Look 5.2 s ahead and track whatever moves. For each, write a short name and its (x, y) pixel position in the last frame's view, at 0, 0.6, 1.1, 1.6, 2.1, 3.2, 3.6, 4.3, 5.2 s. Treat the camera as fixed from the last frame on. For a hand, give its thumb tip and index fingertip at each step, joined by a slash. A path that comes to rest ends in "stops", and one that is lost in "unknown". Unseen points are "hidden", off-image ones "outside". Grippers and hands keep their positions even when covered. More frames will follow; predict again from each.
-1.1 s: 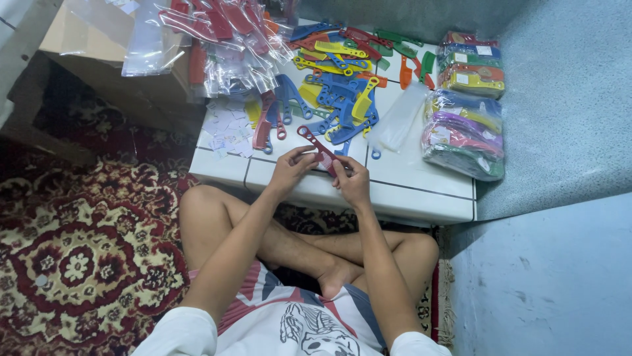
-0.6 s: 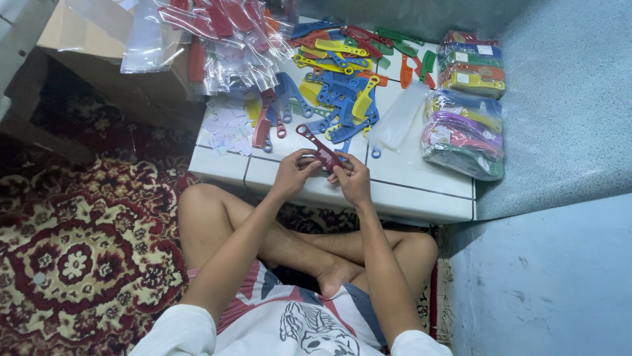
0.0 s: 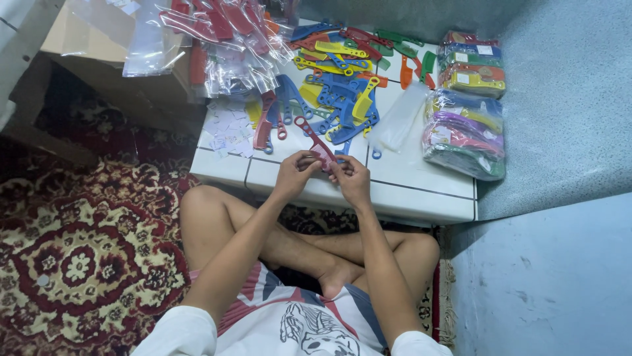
red comb in clear plastic sleeve: (316, 141) (312, 139) (317, 140) (319, 142) (318, 138) (332, 136) (325, 129) (283, 18) hidden
left hand: (323, 162)/(319, 153) (327, 175)/(300, 138) (327, 171)/(314, 139) (320, 165)/(313, 146) (307, 160)/(309, 145) (312, 159)/(307, 137) (307, 155)/(302, 137) (317, 168)/(317, 161) (320, 168)/(320, 160)
right hand: (330, 163)/(334, 157) (325, 165)/(329, 155) (325, 166)/(325, 158) (330, 165)/(329, 154) (328, 165)/(329, 154) (318, 161)/(322, 152) (313, 158)/(330, 144) (288, 47)/(299, 26) (382, 141)/(388, 128)

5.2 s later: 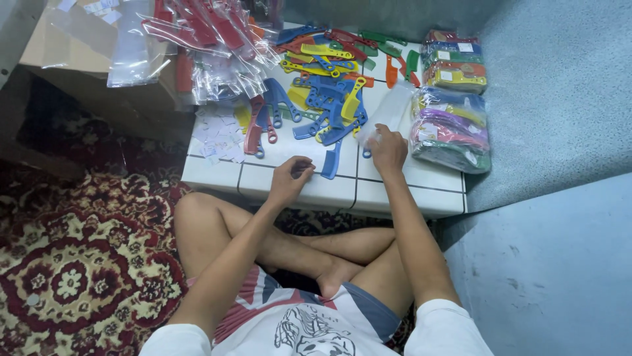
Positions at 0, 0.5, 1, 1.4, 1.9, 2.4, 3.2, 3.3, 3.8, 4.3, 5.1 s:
red comb: (254, 128) (254, 128) (254, 128) (254, 128) (260, 133) (352, 143) (340, 149) (340, 144) (333, 151) (332, 151) (338, 149)
clear plastic sleeve: (375, 129) (313, 154) (310, 157) (309, 154) (314, 153) (305, 150) (294, 149) (295, 149) (292, 151) (290, 152) (297, 148)
left hand: (313, 169)/(312, 161) (301, 152)/(307, 147) (301, 164)/(298, 146) (301, 164)/(298, 151) (300, 168)/(298, 164) (299, 161)/(292, 157) (300, 148)/(297, 151) (302, 150)/(298, 152) (300, 147)/(297, 150) (298, 148)/(296, 146) (306, 148)/(305, 146)
right hand: (371, 140)/(377, 127) (321, 140)/(315, 130) (294, 166)/(294, 144) (257, 155)/(246, 134) (251, 140)/(251, 135) (373, 145)/(368, 141) (358, 155)/(362, 147) (359, 154)/(364, 148) (353, 157)/(358, 150) (354, 155)/(360, 147) (362, 151)/(363, 144)

